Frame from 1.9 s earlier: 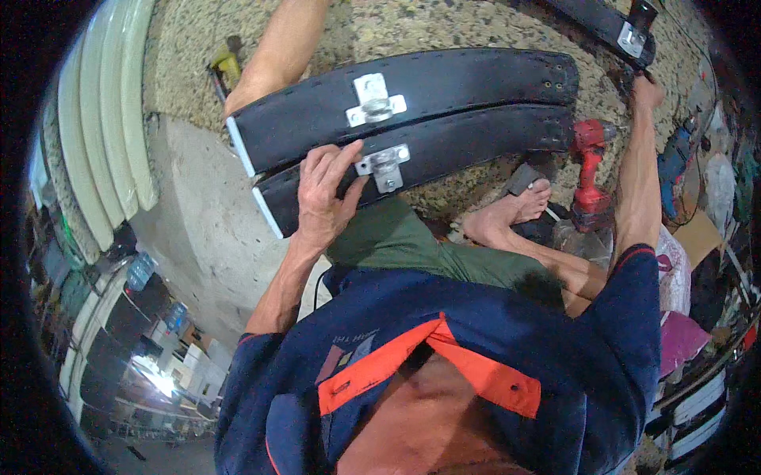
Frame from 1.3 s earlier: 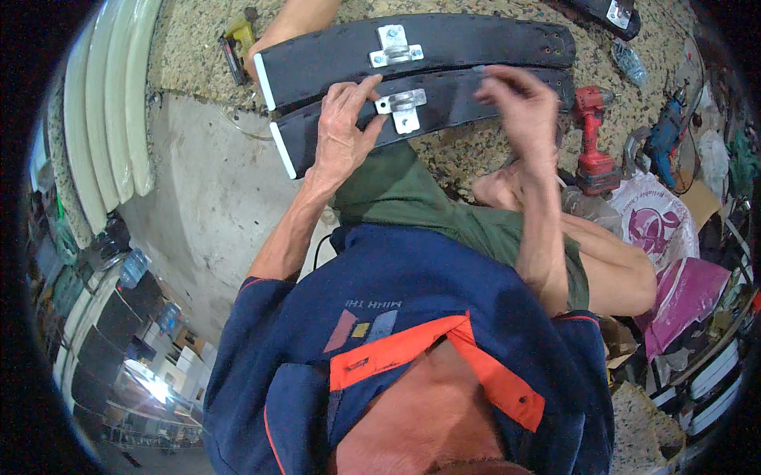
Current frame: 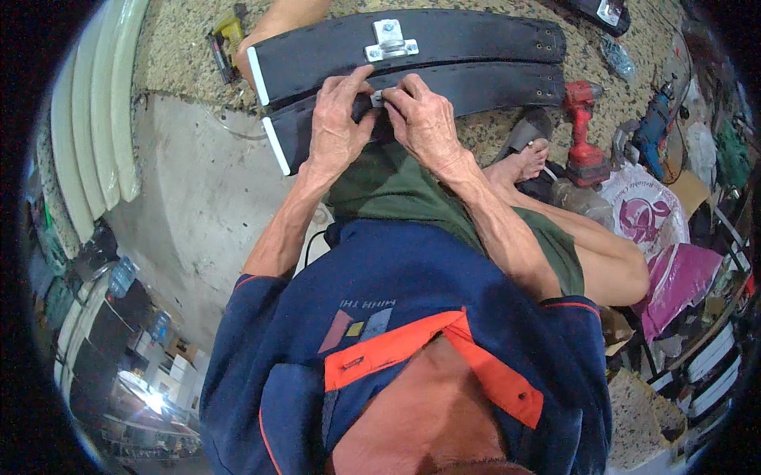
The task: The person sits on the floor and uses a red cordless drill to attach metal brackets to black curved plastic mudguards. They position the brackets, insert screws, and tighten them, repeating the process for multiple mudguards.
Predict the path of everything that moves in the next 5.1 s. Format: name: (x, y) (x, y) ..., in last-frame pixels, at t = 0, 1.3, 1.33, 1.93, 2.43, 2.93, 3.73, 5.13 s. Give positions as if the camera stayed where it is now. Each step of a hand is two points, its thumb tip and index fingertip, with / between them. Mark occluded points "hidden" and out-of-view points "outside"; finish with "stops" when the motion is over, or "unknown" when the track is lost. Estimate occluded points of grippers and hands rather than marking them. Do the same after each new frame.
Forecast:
red cordless drill: (581, 128) (601, 135) (602, 136) (499, 153) (483, 143) (470, 144) (502, 138) (485, 110)
black curved mudguard with bracket: (422, 97) (420, 98) (420, 98) (436, 93) (440, 93) (437, 94) (438, 90) (432, 120)
left hand: (368, 111)/(372, 68) (378, 108)/(381, 92) (378, 108)/(381, 91) (399, 129)/(403, 79) (399, 128)/(404, 79) (396, 129)/(404, 80) (394, 126)/(401, 73) (528, 86)/(519, 80)
right hand: (388, 108)/(386, 95) (591, 116)/(601, 117) (588, 120)/(594, 119) (477, 168)/(475, 140) (471, 164)/(456, 136) (464, 166)/(454, 138) (485, 157)/(475, 121) (490, 142)/(491, 116)

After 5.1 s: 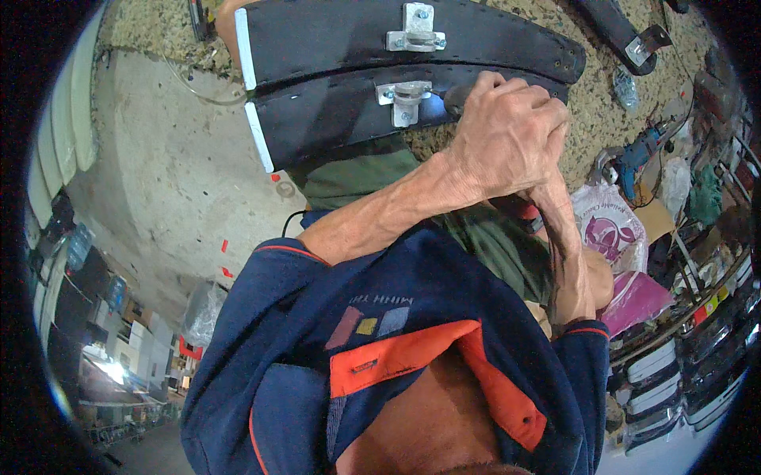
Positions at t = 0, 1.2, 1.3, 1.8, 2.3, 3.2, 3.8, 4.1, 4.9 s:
red cordless drill: (505, 142) (495, 151) (497, 147) (482, 139) (507, 150) (527, 109) (524, 92) (514, 94) (513, 102)
black curved mudguard with bracket: (419, 31) (419, 31) (419, 31) (419, 31) (419, 31) (435, 32) (433, 35) (430, 37) (427, 27)
left hand: (558, 133)/(550, 124) (502, 192)/(478, 102) (503, 190)/(480, 103) (519, 125)/(512, 119) (513, 143)/(517, 121) (401, 48)/(425, 4) (398, 51)/(427, 3) (396, 54)/(422, 4) (388, 50)/(407, 21)
right hand: (493, 162)/(499, 134) (463, 183)/(462, 135) (464, 180)/(461, 135) (466, 159)/(476, 132) (470, 169)/(471, 139) (492, 128)/(498, 92) (498, 108)/(495, 68) (494, 106)/(488, 73) (480, 118)/(476, 77)

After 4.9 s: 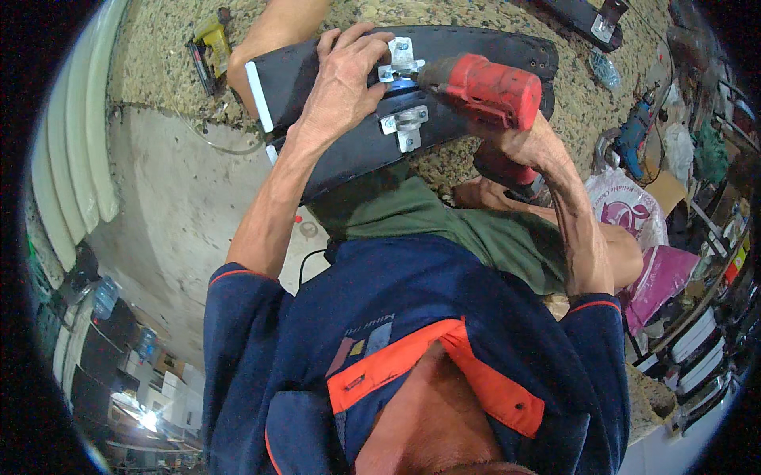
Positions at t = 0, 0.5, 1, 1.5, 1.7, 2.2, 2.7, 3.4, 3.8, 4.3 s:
red cordless drill: (493, 104) (476, 108) (477, 102) (470, 96) (470, 95) (503, 80) (496, 65) (486, 60) (488, 69) (644, 127)
black curved mudguard with bracket: (410, 57) (408, 57) (408, 58) (407, 56) (407, 55) (410, 55) (410, 54) (410, 56) (418, 57) (443, 54)
left hand: (379, 82)/(389, 54) (386, 81)/(391, 59) (387, 85)/(392, 58) (373, 81)/(386, 40) (376, 78)/(387, 37) (386, 76)/(399, 41) (386, 77)/(400, 41) (381, 80)/(389, 39) (380, 85)/(384, 40) (403, 120)/(414, 65)
right hand: (468, 125)/(456, 89) (475, 128)/(461, 99) (464, 119)/(438, 87) (465, 116)/(444, 85) (465, 116)/(449, 90) (480, 100)/(476, 62) (489, 91)/(467, 52) (478, 83)/(460, 53) (489, 92)/(472, 69) (614, 112)/(626, 99)

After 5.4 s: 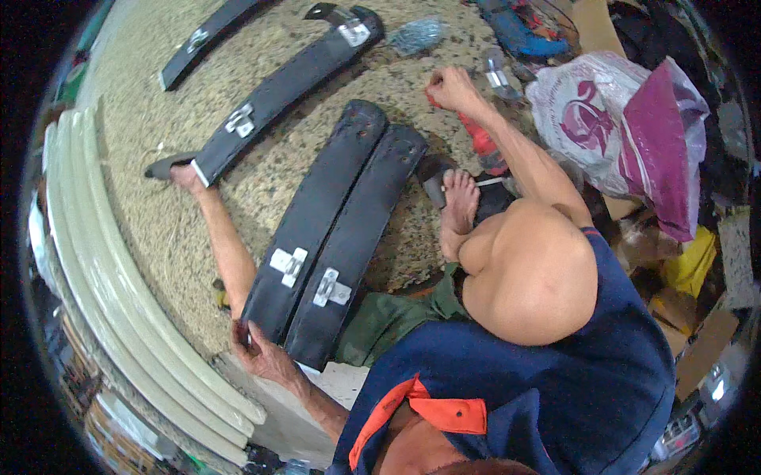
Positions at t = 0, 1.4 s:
bent metal bracket: (499, 78) (407, 170)
left hand: (254, 323)/(240, 321) (405, 174)/(398, 164)
right hand: (436, 86)/(435, 79) (391, 133)/(386, 127)

